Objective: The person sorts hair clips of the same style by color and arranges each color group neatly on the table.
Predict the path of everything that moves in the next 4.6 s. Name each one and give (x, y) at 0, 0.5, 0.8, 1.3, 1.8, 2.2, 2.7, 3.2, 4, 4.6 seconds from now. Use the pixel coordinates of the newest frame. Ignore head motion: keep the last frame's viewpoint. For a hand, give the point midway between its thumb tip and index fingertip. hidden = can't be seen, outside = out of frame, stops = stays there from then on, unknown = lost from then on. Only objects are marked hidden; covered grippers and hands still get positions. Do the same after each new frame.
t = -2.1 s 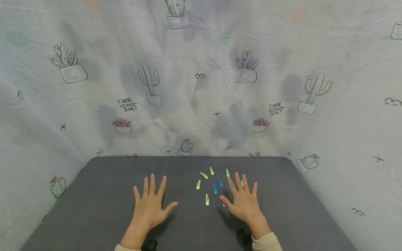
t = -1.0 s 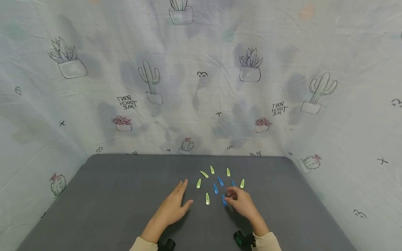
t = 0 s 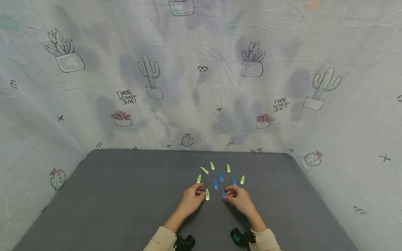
green hair clip: (199, 179) (199, 179) (199, 179) (199, 179) (199, 179) (199, 178) (199, 178) (188, 178) (175, 180) (176, 180)
left hand: (202, 190) (197, 184) (195, 181) (196, 180) (197, 180) (197, 181) (197, 179) (185, 180) (172, 181) (173, 180)
right hand: (223, 196) (221, 194) (213, 194) (206, 195) (205, 196) (205, 195) (204, 194) (204, 194) stops

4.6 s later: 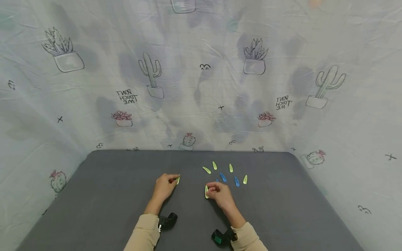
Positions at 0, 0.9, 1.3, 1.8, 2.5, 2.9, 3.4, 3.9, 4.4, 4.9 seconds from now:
green hair clip: (207, 192) (184, 182) (181, 181) stops
right hand: (204, 191) (182, 182) (178, 180) (177, 180) (181, 178) (195, 175) (216, 170) (232, 172) (244, 174) (247, 176)

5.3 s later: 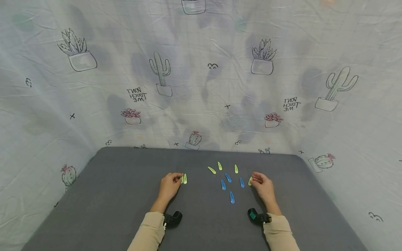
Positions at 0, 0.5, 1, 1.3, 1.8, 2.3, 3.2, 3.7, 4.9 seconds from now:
green hair clip: (250, 181) (251, 181) (253, 181) (253, 180) (253, 178) (250, 176) (225, 178) (208, 179) (190, 179)
right hand: (251, 178) (251, 180) (253, 181) (253, 179) (253, 176) (250, 174) (224, 177) (207, 178) (188, 178)

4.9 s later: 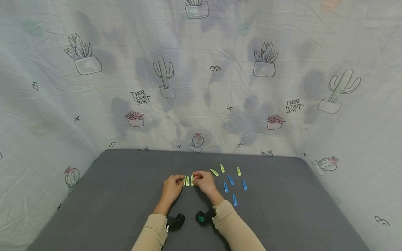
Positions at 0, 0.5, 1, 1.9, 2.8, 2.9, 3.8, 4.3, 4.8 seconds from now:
right hand: (190, 180) (189, 180) (189, 180) (193, 178) (211, 173) (215, 173) (238, 173) stops

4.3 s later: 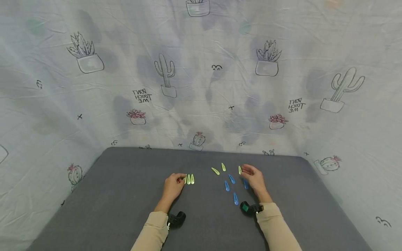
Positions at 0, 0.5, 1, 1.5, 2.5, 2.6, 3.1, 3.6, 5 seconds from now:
green hair clip: (240, 170) (240, 170) (240, 169) (241, 169) (237, 171) (235, 171) (221, 174) (207, 177) (196, 178)
right hand: (241, 170) (239, 169) (239, 170) (239, 170) (237, 170) (235, 170) (220, 172) (206, 176) (194, 177)

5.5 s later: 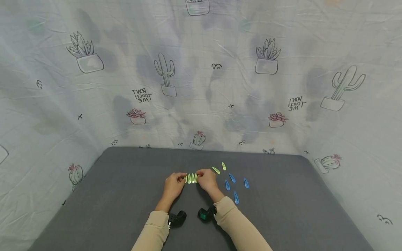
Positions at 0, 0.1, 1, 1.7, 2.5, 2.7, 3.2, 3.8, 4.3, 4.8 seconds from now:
right hand: (195, 177) (195, 177) (202, 172) (219, 165) (224, 162) (224, 163) (223, 165) (223, 166) (222, 163) (215, 164)

